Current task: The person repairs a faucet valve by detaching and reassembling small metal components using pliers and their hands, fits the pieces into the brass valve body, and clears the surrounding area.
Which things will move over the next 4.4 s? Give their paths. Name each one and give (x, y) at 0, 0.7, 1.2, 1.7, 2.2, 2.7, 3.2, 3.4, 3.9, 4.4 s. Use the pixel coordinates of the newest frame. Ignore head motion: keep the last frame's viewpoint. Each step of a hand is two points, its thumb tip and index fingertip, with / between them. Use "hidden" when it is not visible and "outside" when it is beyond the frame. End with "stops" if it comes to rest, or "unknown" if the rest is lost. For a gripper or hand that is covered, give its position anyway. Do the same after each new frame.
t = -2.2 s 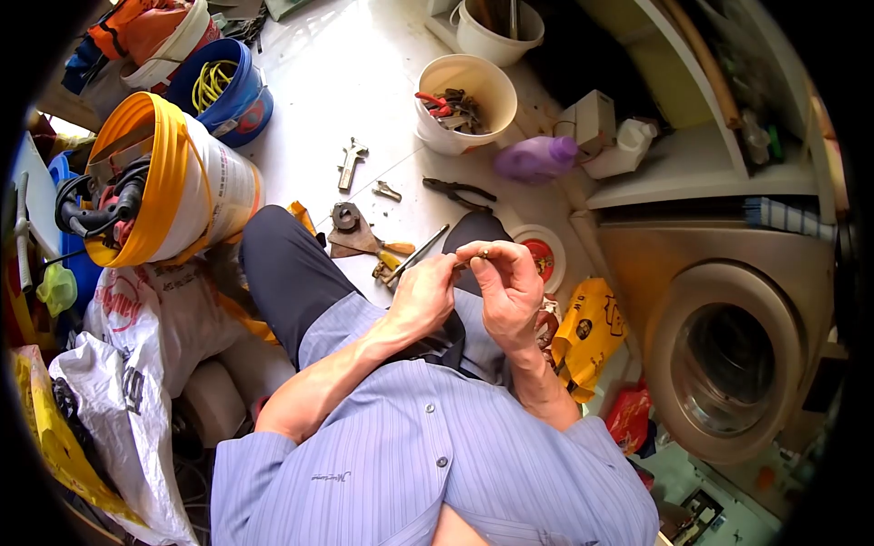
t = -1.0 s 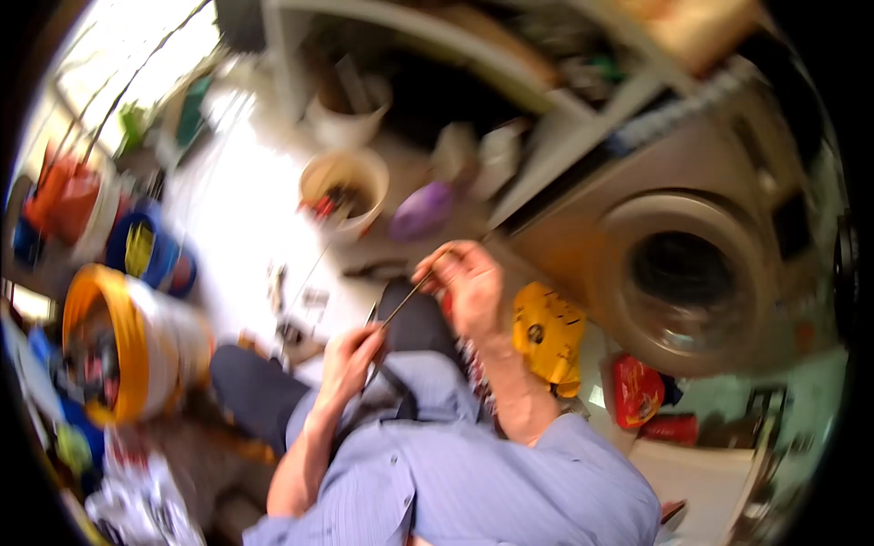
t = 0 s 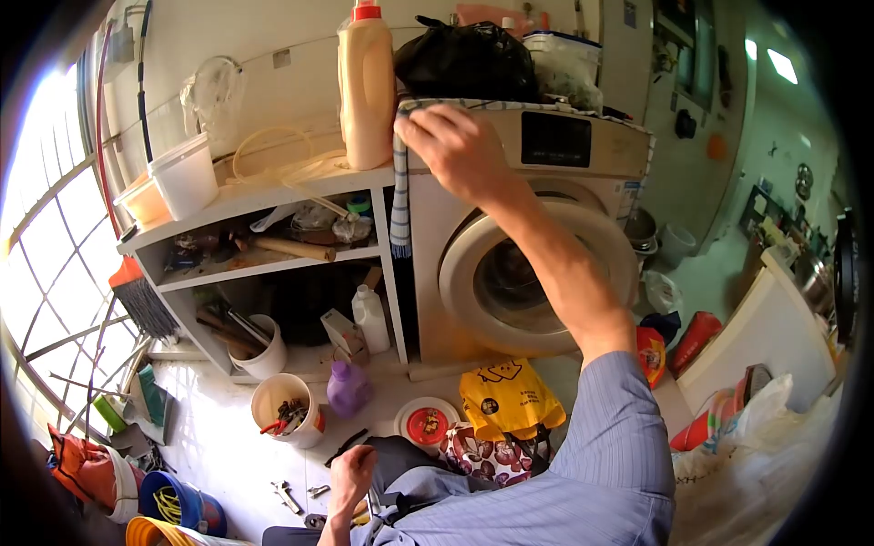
long metal pipe with brass valve head: (356, 504) (356, 504) (356, 504) (356, 504) (358, 501) (351, 507) (313, 479) (316, 456) stops
left hand: (373, 456)/(372, 451) (404, 473)/(400, 469) (362, 493)/(358, 494) unknown
right hand: (413, 137)/(406, 123) (440, 88)/(436, 88) (455, 83)/(457, 74) unknown

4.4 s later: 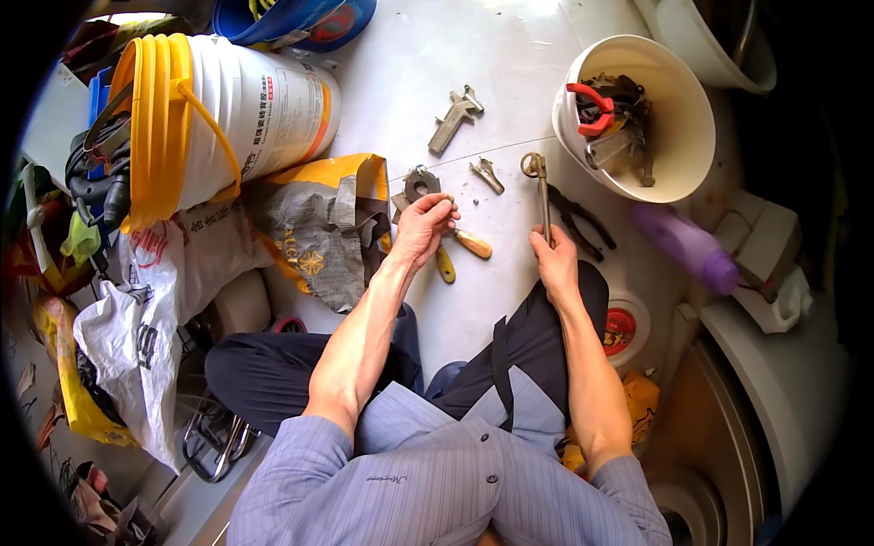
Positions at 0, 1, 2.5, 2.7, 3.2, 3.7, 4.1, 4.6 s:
long metal pipe with brass valve head: (544, 199) (539, 209) (534, 207) (539, 226) (560, 444) (503, 531) (559, 513) (525, 496)
small brass nut: (449, 201) (413, 204) hidden (501, 220) (482, 421) (446, 482) (490, 472) (463, 462)
left hand: (446, 201)/(450, 196) (408, 205)/(410, 204) (491, 196)/(488, 201) (490, 218)/(502, 223) (460, 414)/(485, 421) (425, 482)/(459, 477) (378, 435)/(455, 499) (373, 411)/(430, 444)
right hand: (534, 235)/(533, 236) (530, 239)/(530, 237) (529, 243)/(531, 242) (524, 266)/(526, 261) (482, 433)/(500, 411) (446, 485)/(453, 483) (488, 478)/(498, 467) (464, 469)/(469, 458)

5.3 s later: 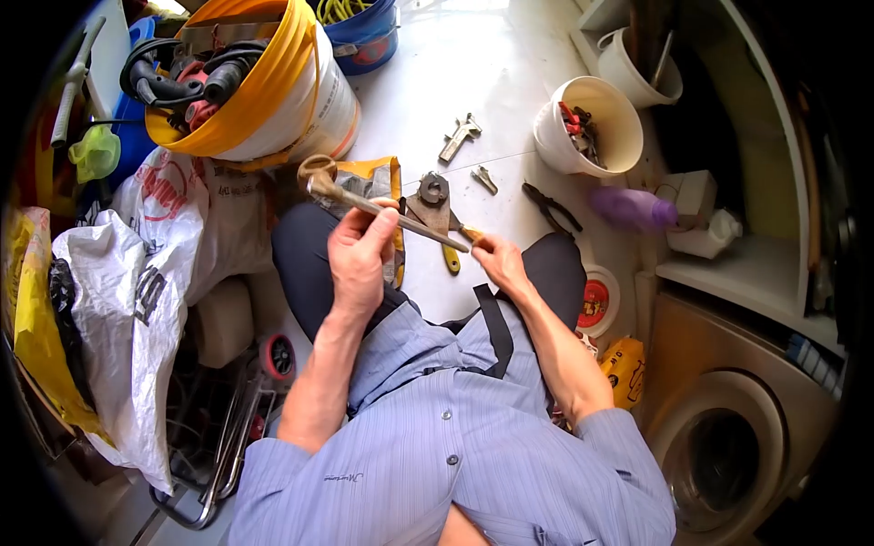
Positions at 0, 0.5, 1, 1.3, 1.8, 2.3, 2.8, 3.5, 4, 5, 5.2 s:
long metal pipe with brass valve head: (378, 212) (371, 218) (371, 214) (372, 217) (379, 215) (377, 218) (377, 220) (518, 216) (563, 231) (585, 249) (595, 254)
dark round metal ring block: (434, 188) (434, 188) (434, 188) (431, 189) (432, 190) (422, 203) stops
left hand: (393, 213)/(398, 207) (383, 220)/(387, 219) (387, 221)/(391, 219) (387, 223)/(391, 224) (392, 222)/(396, 226) (389, 223)/(393, 224) (389, 223)/(395, 225) (456, 212)/(482, 227) (488, 210)/(538, 223) (528, 272)/(540, 280) (529, 280)/(540, 290)
right hand: (475, 249)/(474, 244) (449, 187)/(448, 184) (457, 185)/(455, 180) (441, 185)/(449, 183) (438, 185)/(449, 180) (432, 199)/(439, 193) (450, 177)/(447, 175) (493, 244)/(487, 247) (533, 268)/(532, 257) (548, 285)/(544, 281) (547, 294)/(543, 281)

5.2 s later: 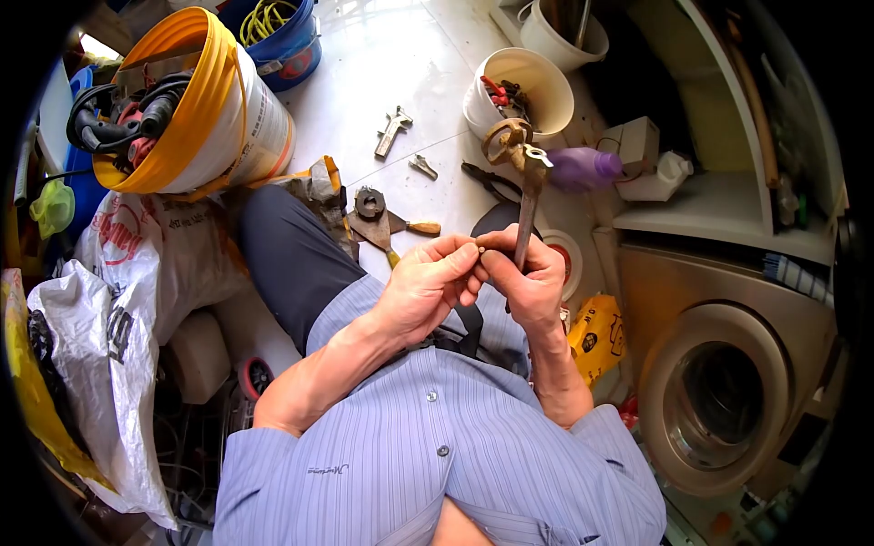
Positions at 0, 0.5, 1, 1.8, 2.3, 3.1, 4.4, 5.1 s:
long metal pipe with brass valve head: (529, 205) (520, 207) (531, 211) (521, 206) (514, 207) (496, 215) (406, 226) (501, 200)
left hand: (467, 244)/(481, 252) (465, 245)/(478, 254) (467, 243)/(478, 252) (465, 244)/(477, 251) (463, 246)/(474, 248) (463, 238)/(468, 241) (421, 179)/(411, 204) (495, 175)/(516, 199)

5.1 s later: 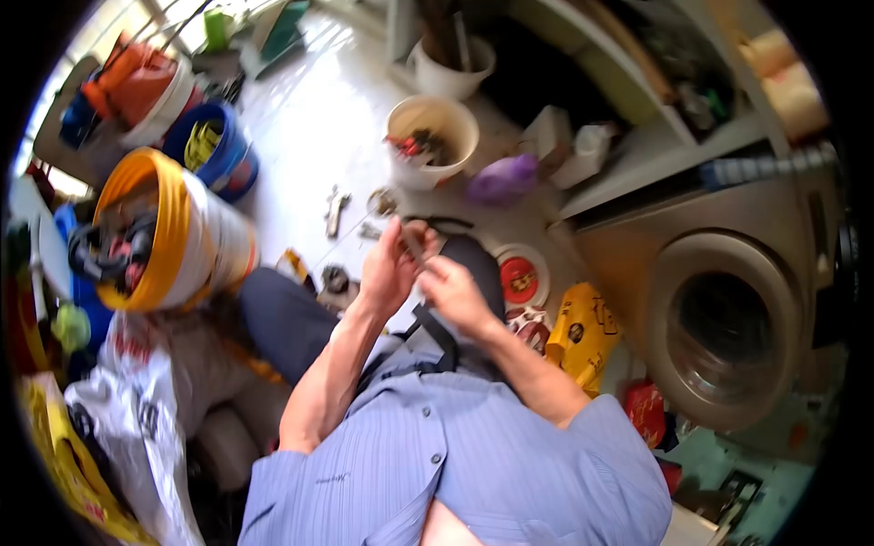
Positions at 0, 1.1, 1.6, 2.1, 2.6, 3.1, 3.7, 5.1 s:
long metal pipe with brass valve head: (407, 239) (403, 244) (430, 237) (424, 238) (416, 237) (415, 239) (406, 241) (337, 258)
left hand: (393, 222)/(419, 234) (396, 303)/(387, 250) (391, 296)/(395, 283) (386, 299)/(388, 289) (380, 294)/(386, 287) (378, 290)/(387, 285) (377, 288)/(382, 280) (331, 225)/(337, 248)
right hand: (413, 277)/(411, 279) (401, 296)/(399, 292) (407, 294)/(401, 287) (402, 299)/(395, 289) (396, 297)/(392, 286) (393, 297)/(388, 284) (403, 284)/(392, 286) unknown

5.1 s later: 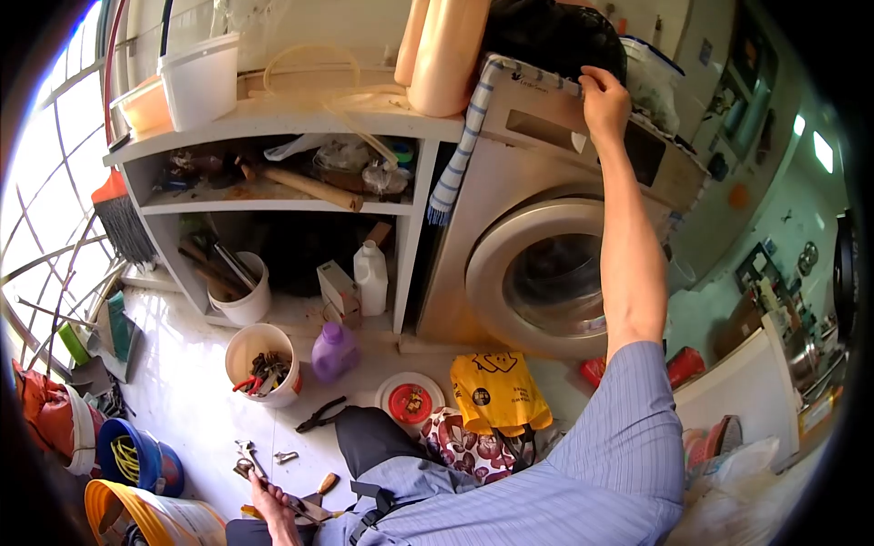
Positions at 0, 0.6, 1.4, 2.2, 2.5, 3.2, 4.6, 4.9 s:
long metal pipe with brass valve head: (269, 491) (264, 518) (271, 531) (266, 529) (267, 526) (275, 533) (259, 531) (272, 537)
T-shaped silver valve body: (250, 457) (250, 457) (250, 457) (250, 457) (250, 457) (252, 459) (268, 526) (272, 536)
short silver metal fitting: (285, 456) (285, 456) (292, 492) stops
left hand: (246, 472)/(262, 485) (240, 500)/(249, 503) (246, 514)/(256, 516) (250, 513)/(257, 517) (250, 512)/(259, 515) (260, 523)/(265, 520) (243, 516)/(249, 513) (259, 529)/(265, 525)
right hand: (584, 75)/(584, 69) (312, 445)/(309, 442) (300, 485)/(298, 480) (303, 493)/(305, 492) (298, 498)/(300, 490) (268, 466)/(269, 455) (295, 465)/(295, 462) (264, 444)/(265, 442)

